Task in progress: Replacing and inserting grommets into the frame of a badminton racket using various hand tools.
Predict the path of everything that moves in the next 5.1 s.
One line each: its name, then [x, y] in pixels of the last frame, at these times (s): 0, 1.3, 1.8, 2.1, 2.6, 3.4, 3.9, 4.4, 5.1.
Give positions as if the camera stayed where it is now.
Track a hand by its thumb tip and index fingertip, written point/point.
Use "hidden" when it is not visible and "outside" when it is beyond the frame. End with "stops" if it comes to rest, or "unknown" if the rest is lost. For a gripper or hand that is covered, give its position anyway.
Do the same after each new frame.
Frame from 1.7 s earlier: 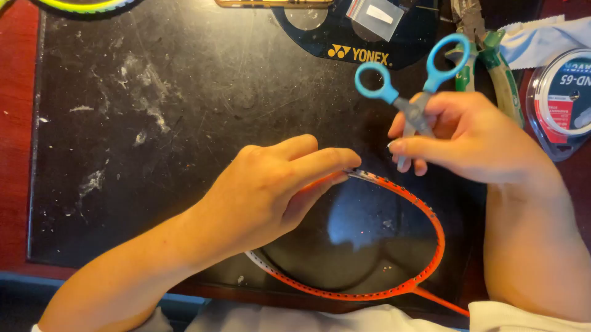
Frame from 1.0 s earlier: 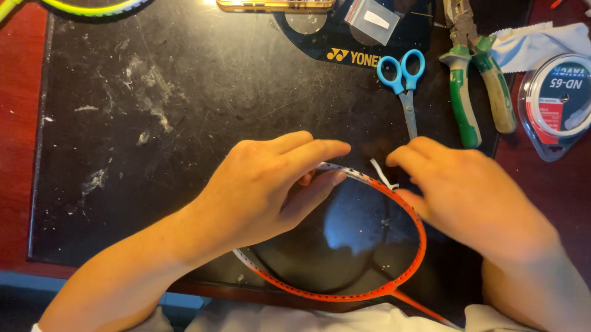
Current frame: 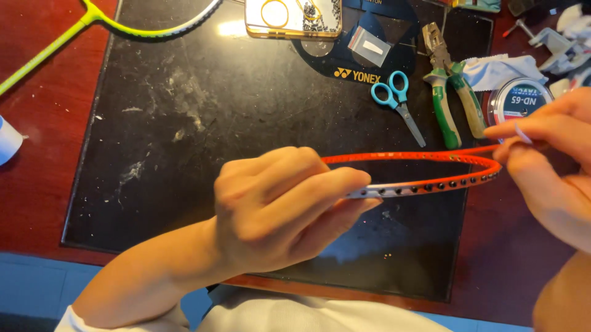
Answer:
orange and white badminton racket: [392, 173] [382, 149] [385, 147] [383, 148] [381, 147] [382, 145] [379, 146] [377, 147] [375, 150]
white dental floss pick: [525, 136] [415, 249] [407, 249] [445, 233] [414, 211] [410, 196] [386, 201] [380, 201] [379, 206]
left hand: [370, 197]/[358, 176] [369, 219]/[348, 208] [370, 216]/[351, 209] [374, 221]/[342, 213] [366, 221]/[343, 213] [361, 218]/[344, 210] [358, 221]/[342, 213] [359, 222]/[344, 216] [356, 225]/[340, 222]
right hand: [523, 144]/[503, 139] [396, 235]/[398, 226] [392, 235]/[397, 229] [432, 219]/[425, 213] [383, 223]/[399, 210] [384, 221]/[392, 195] [369, 223]/[375, 207] [365, 222]/[376, 216] [368, 230]/[374, 220]

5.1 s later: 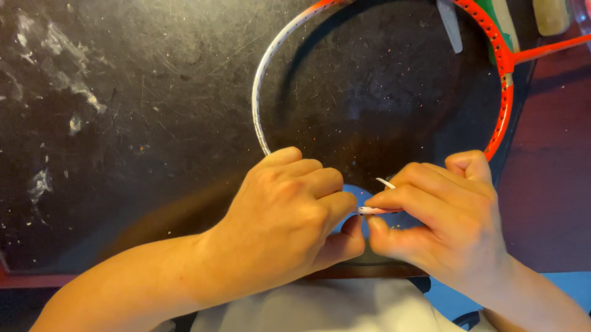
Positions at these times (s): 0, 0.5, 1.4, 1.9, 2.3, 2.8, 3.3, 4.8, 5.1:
orange and white badminton racket: [382, 101] [384, 101] [381, 102] [385, 94] [386, 95] [387, 99] [391, 97] [455, 297] outside
white dental floss pick: [388, 184] [391, 185] [381, 191] [377, 187] [377, 190] [380, 194] [407, 191] [565, 307] outside
left hand: [352, 224]/[327, 225] [347, 219]/[318, 215] [351, 230]/[330, 220] [353, 225]/[321, 214] [349, 227]/[319, 218] [339, 226]/[319, 218] [344, 219]/[320, 218] outside/[407, 321] outside
right hand: [372, 218]/[380, 208] [364, 215]/[379, 203] [354, 217]/[372, 207] [347, 215]/[372, 197] [344, 217]/[369, 197] [353, 212]/[368, 198] [387, 212]/[387, 194] [522, 294]/[552, 269] outside

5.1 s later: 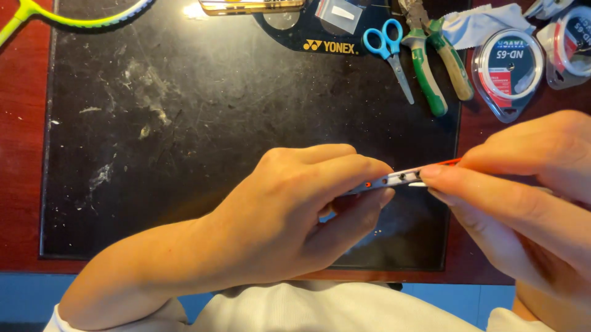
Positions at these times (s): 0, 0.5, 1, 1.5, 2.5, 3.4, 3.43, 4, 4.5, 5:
orange and white badminton racket: [397, 179] [397, 185] [401, 186] [401, 191] [414, 181] [402, 182] [402, 182] [432, 175] [405, 170] [421, 177]
white dental floss pick: [420, 184] hidden hidden hidden hidden hidden hidden hidden [486, 75] [411, 137]
left hand: [383, 207]/[392, 183] [379, 220]/[385, 194] [379, 222]/[389, 196] [382, 221]/[389, 197] [381, 200]/[387, 185] [377, 183]/[388, 169] [376, 185]/[390, 166] [381, 213]/[419, 180] [360, 205]/[413, 170] [401, 247]/[435, 209]
right hand: [432, 195]/[434, 170] [450, 201]/[431, 177] [462, 199]/[438, 174] [463, 213]/[428, 181] [491, 200]/[447, 172] [439, 163]/[424, 141] [440, 167]/[425, 143] [494, 206]/[453, 206] [523, 79]/[502, 65] [501, 224]/[497, 186]

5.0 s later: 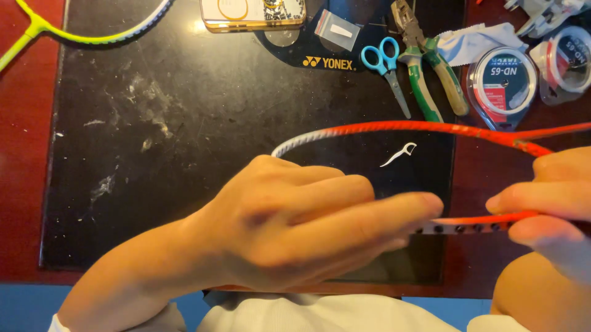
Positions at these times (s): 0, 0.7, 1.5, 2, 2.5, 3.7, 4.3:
orange and white badminton racket: [416, 179] [319, 137] [314, 109] [314, 106] [315, 108] stops
left hand: [399, 241]/[429, 203] [314, 238]/[283, 238] [322, 198]/[303, 198] [317, 192]/[298, 193] [319, 192]/[299, 195] [322, 194]/[305, 195] [323, 192]/[307, 194]
right hand: [491, 224]/[486, 189] [358, 223]/[369, 205] [343, 195]/[336, 172] [330, 187]/[332, 172] [325, 190]/[334, 175] [325, 197]/[333, 176] [325, 196]/[333, 177]

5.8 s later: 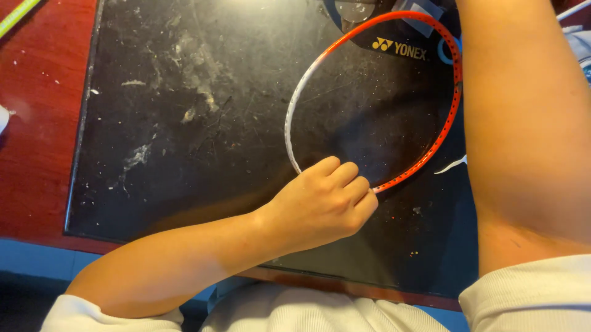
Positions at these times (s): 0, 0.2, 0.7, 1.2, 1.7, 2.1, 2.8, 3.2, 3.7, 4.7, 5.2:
orange and white badminton racket: [373, 104] [369, 104] [371, 109] [366, 105] [380, 124] [382, 125] [394, 121] stops
left hand: [354, 204]/[346, 202] [350, 203]/[343, 201] [331, 194]/[323, 193] [344, 191]/[335, 192] [374, 199]/[351, 197] [379, 202]/[352, 199] [391, 204]/[363, 201] [388, 203]/[362, 202] [390, 199]/[363, 202] [390, 197]/[362, 204] [389, 199]/[361, 206]

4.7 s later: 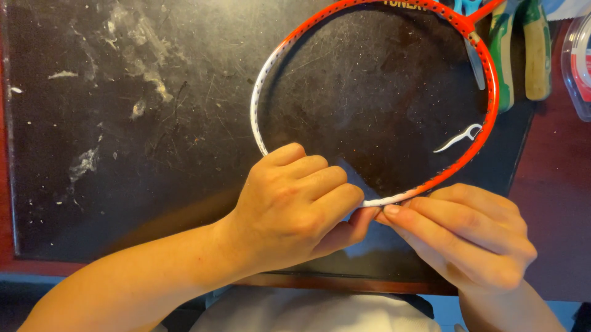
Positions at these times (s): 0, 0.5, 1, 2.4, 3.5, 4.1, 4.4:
left hand: [370, 203]/[335, 213] [369, 204]/[334, 215] [366, 208]/[332, 217] [360, 210]/[341, 210] [368, 210]/[336, 212] stops

